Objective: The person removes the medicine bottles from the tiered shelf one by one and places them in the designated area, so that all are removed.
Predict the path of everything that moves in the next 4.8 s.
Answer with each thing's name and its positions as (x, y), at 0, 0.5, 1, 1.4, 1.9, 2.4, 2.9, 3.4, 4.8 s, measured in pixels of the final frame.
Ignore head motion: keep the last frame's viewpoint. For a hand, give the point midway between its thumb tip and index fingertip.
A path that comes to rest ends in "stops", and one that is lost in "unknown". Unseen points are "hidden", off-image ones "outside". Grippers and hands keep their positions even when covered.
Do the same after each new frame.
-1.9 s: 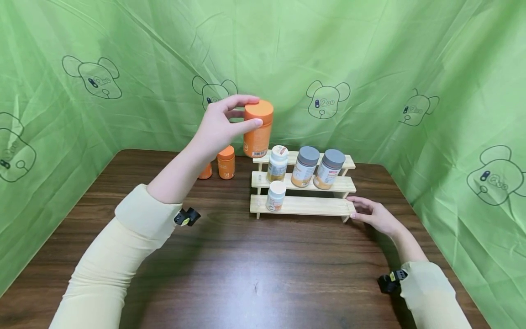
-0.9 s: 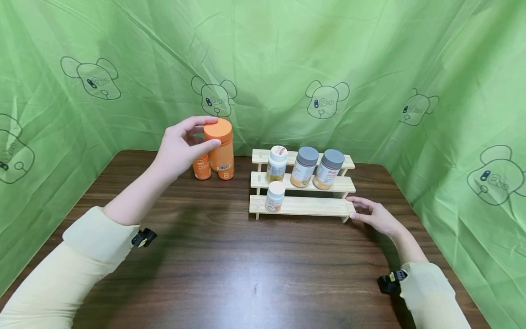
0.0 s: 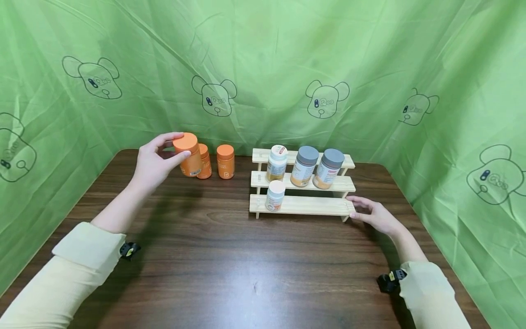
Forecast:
orange bottle: (189, 154) (180, 155) (177, 156) (177, 158) stops
left hand: (183, 143) (173, 144) (169, 144) (170, 146) (172, 148) (171, 149) (168, 146) (171, 142) (224, 143)

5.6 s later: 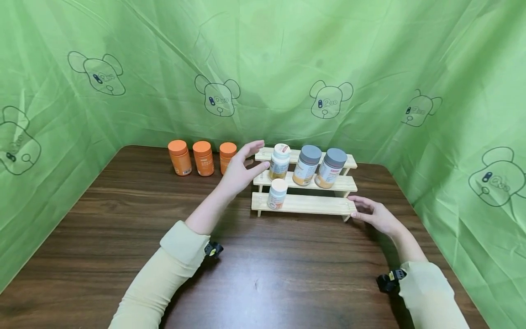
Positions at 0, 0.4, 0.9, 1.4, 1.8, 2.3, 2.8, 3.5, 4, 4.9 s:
white bottle with blue and gold label: (279, 161) (279, 161) (279, 161) (280, 162) (280, 162) (276, 160) (269, 160) (256, 168) (242, 172) (228, 179)
left hand: (265, 151) (275, 151) (279, 149) (280, 150) (280, 150) (276, 147) (269, 146) (255, 153) (239, 159) (223, 168)

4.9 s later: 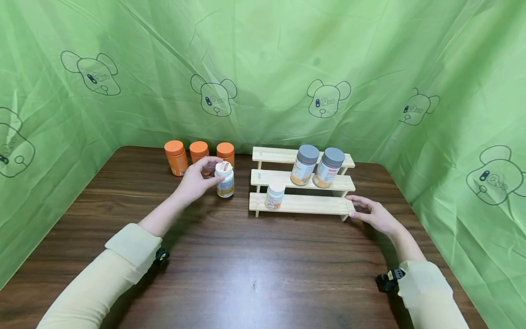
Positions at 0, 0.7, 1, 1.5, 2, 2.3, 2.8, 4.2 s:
left hand: (221, 168) (220, 169) (221, 170) (220, 169) (218, 163) (222, 161) (233, 155) (289, 154)

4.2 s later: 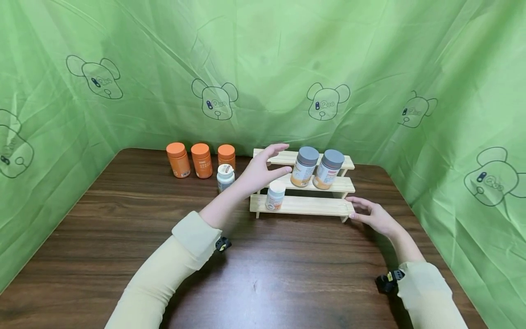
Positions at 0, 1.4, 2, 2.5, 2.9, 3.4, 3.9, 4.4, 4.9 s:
gray-capped bottle with white and orange label: (305, 166) (305, 166) (305, 167) (304, 166) (300, 165) (296, 160) (290, 156) (279, 153) (260, 151)
left hand: (289, 155) (306, 153) (309, 154) (308, 153) (305, 151) (301, 146) (293, 141) (282, 137) (262, 136)

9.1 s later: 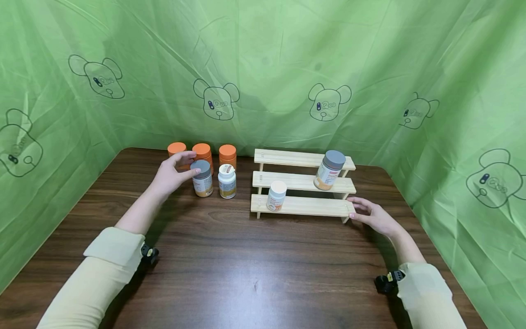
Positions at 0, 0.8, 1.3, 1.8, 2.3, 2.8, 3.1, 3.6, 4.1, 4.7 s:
left hand: (195, 161) (211, 152) (229, 146) (255, 143) (284, 143) (307, 145) (319, 150) (326, 155) (333, 157) (335, 160)

